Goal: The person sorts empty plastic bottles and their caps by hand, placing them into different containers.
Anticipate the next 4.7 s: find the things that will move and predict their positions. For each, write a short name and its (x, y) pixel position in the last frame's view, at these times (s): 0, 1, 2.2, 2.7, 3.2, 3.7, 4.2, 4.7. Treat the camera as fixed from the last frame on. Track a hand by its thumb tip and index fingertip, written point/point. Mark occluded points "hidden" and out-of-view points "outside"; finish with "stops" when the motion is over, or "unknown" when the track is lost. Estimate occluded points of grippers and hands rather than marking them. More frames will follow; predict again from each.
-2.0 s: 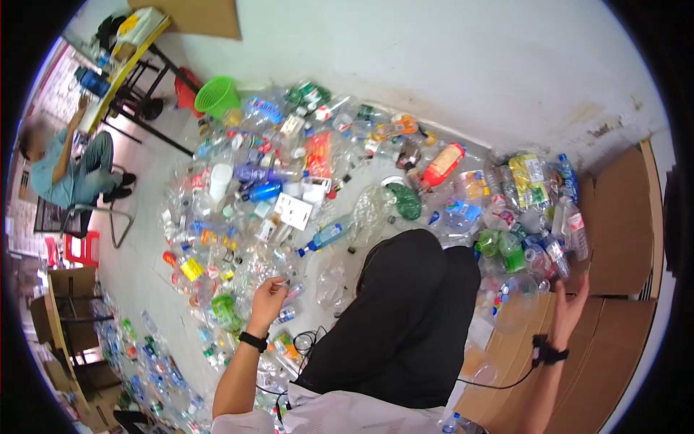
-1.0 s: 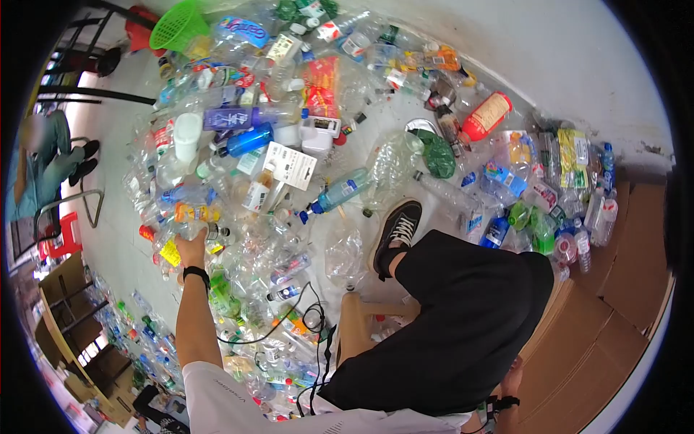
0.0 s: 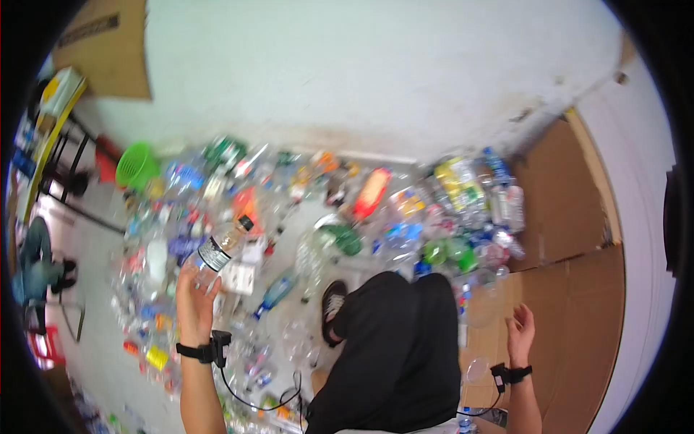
clear bottle with black and white label: (216, 254) (536, 335) (512, 378) (507, 384) (509, 369) stops
black bottle cap: (245, 222) (546, 327) (517, 366) (507, 372) (511, 365) (516, 357) (508, 353) (507, 351)
left hand: (191, 270)/(195, 262) (537, 337)/(541, 308) (538, 377)/(546, 368) (529, 380)/(533, 369) (534, 356)/(525, 354) (537, 368)/(544, 358) (539, 352)/(533, 349) (534, 360)/(532, 349)
right hand: (510, 321)/(522, 306) (551, 346)/(552, 335) (515, 386)/(531, 372) (518, 397)/(529, 377) (522, 381)/(534, 366) (517, 383)/(527, 365) (519, 376)/(535, 361) (517, 378)/(528, 364)

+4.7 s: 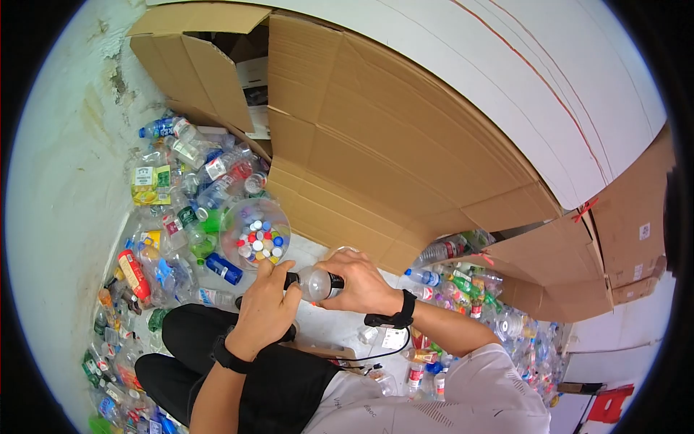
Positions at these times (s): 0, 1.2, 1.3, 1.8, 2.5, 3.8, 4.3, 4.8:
clear bottle with black and white label: (322, 283) (320, 284) (320, 284) (322, 282) (323, 283) (365, 260) stops
left hand: (298, 284)/(291, 266) (295, 278)/(290, 266) (294, 276)/(289, 266) (294, 270)/(292, 267) (287, 262)/(285, 270) (236, 293)/(224, 264) stops
right hand: (325, 301)/(320, 271) (324, 301)/(319, 270) (323, 301)/(319, 270) (325, 298)/(322, 267) (328, 297)/(325, 268) (373, 256)/(374, 251) stops

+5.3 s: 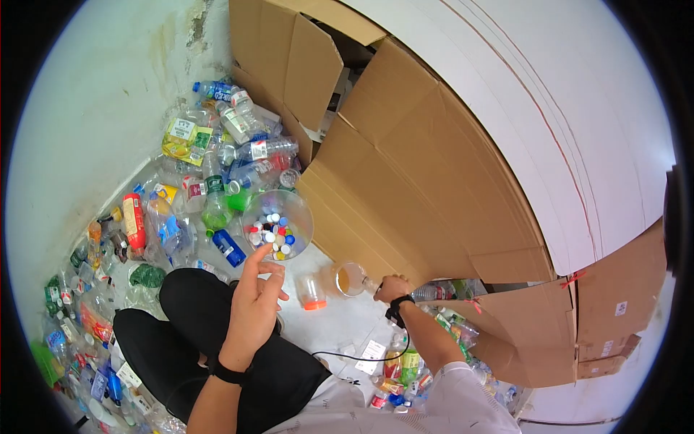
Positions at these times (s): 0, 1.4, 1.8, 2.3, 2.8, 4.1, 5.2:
clear bottle with black and white label: (378, 289) (216, 173) hidden hidden hidden hidden hidden
clear unlabeled bottle: hidden hidden (104, 361) (104, 361) (104, 361) (48, 283) (310, 265)
blue bottle cap: hidden hidden (106, 346) (106, 346) (106, 346) (29, 283) (294, 243)
left hand: (278, 274)/(272, 246) (105, 427)/(98, 413) (124, 426)/(120, 417) (127, 407)/(120, 405) (106, 366)/(96, 361) (48, 292)/(43, 278) (314, 283)/(292, 251)
right hand: (379, 299)/(385, 289) (208, 176)/(225, 166) (291, 275)/(294, 271) (324, 308)/(330, 300) (380, 315)/(379, 308) (307, 267)/(313, 247) (313, 288)/(324, 250)

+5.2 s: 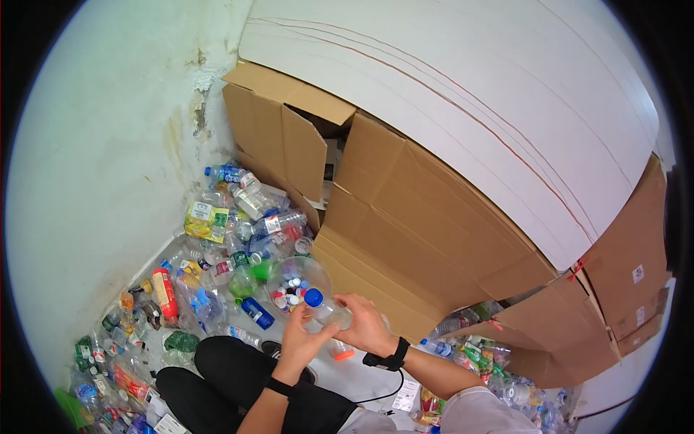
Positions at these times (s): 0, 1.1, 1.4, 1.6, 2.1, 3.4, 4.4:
clear unlabeled bottle: (329, 312) (360, 339) (354, 335) (352, 332) (357, 333) (371, 332) (396, 327)
blue bottle cap: (313, 297) (342, 335) (333, 328) hidden hidden (302, 286) hidden
left hand: (334, 326)/(312, 303) (347, 342)/(346, 327) (341, 331)/(336, 320) (336, 324)/(330, 318) (341, 328)/(335, 321) (310, 298)/(299, 274) (313, 331)/(299, 306)
right hand: (333, 329)/(337, 298) (358, 353)/(353, 327) (357, 347)/(353, 322) (355, 345)/(351, 320) (357, 347)/(354, 321) (373, 346)/(376, 323) (402, 327)/(401, 321)

